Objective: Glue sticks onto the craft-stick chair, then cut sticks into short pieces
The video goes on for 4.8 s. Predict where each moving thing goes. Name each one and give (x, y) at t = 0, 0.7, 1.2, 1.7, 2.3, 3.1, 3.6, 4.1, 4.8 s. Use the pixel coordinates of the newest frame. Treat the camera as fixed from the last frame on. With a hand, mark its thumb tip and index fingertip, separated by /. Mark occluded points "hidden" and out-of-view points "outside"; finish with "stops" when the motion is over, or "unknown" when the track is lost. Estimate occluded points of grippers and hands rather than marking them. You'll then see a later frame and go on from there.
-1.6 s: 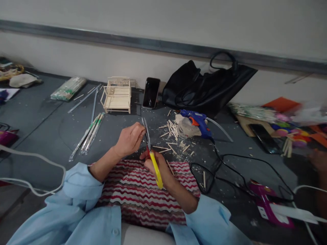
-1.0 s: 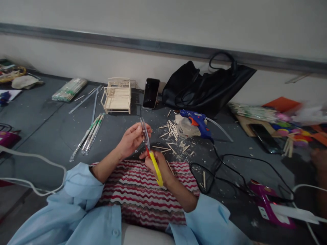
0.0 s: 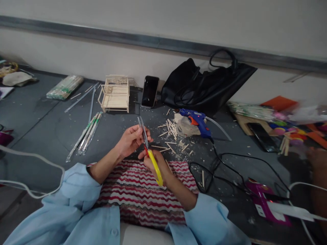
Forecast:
left hand: (143, 129)/(146, 130) (142, 127)/(145, 128) (142, 128)/(145, 128) (142, 127)/(144, 129) (139, 128)/(141, 127) (146, 128)/(147, 127) (172, 131)/(172, 132) (166, 125)/(165, 126) (143, 136)/(141, 133)

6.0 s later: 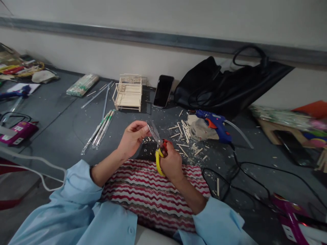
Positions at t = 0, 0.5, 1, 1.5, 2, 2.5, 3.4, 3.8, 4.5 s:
scissors with yellow and red handles: (159, 145) (173, 145) (174, 143) (172, 143) (172, 145) (171, 146) (160, 147) stops
short wooden stick piece: (149, 128) (160, 144) (160, 147) (159, 146) (158, 148) (157, 149) (147, 137) stops
left hand: (148, 127)/(145, 125) (161, 143)/(159, 138) (160, 146)/(161, 143) (159, 146)/(161, 140) (159, 148)/(161, 142) (159, 147)/(157, 147) (151, 135)/(150, 135) stops

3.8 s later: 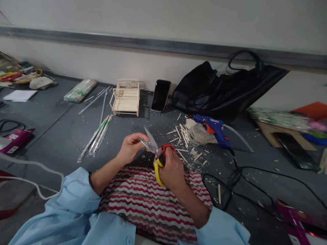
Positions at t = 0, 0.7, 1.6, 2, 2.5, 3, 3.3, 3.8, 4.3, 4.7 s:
scissors with yellow and red handles: (158, 152) (157, 152) (157, 153) (158, 151) (158, 151) (157, 152) (157, 152) (157, 152) (157, 151) (164, 149)
short wooden stick piece: (145, 144) (145, 144) (146, 143) (144, 142) (144, 144) (144, 143) (144, 142) (145, 141) (145, 139) (146, 136)
left hand: (148, 142)/(148, 142) (150, 143)/(149, 142) (148, 143)/(147, 143) (149, 141)/(148, 141) (149, 142)/(147, 143) (149, 141)/(146, 144) (148, 141)/(146, 141) (148, 139)/(148, 141) (147, 138)/(146, 142) (145, 134)/(145, 137)

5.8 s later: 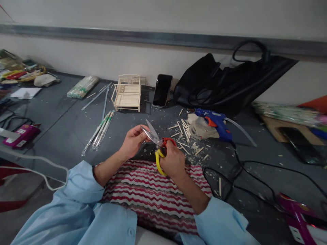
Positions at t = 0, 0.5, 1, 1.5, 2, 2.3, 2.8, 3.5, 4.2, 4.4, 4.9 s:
scissors with yellow and red handles: (159, 144) (159, 143) (167, 140) (165, 141) (164, 141) (162, 144) (159, 144) (159, 143) (159, 144) (159, 145) (163, 144)
short wooden stick piece: hidden hidden hidden (138, 137) (138, 137) (143, 129) (145, 133) (144, 134) (142, 136) (144, 135) (147, 131)
left hand: (149, 132)/(148, 131) (150, 132)/(149, 131) (141, 127)/(140, 128) (132, 134)/(135, 135) (138, 136)/(139, 138) (143, 129)/(142, 129) (147, 131)/(146, 128) (148, 134)/(144, 128) (145, 135)/(135, 130) (146, 134)/(135, 130) (146, 131)/(138, 127)

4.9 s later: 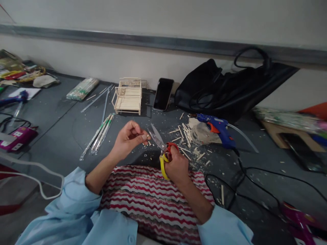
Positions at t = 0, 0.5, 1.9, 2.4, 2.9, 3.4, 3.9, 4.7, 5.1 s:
left hand: (147, 136)/(138, 132) (145, 137)/(140, 134) (146, 137)/(138, 130) (129, 131)/(133, 131) (132, 137)/(136, 137) (139, 140)/(141, 143) (146, 134)/(143, 132) (146, 137)/(141, 129) (147, 137)/(138, 127)

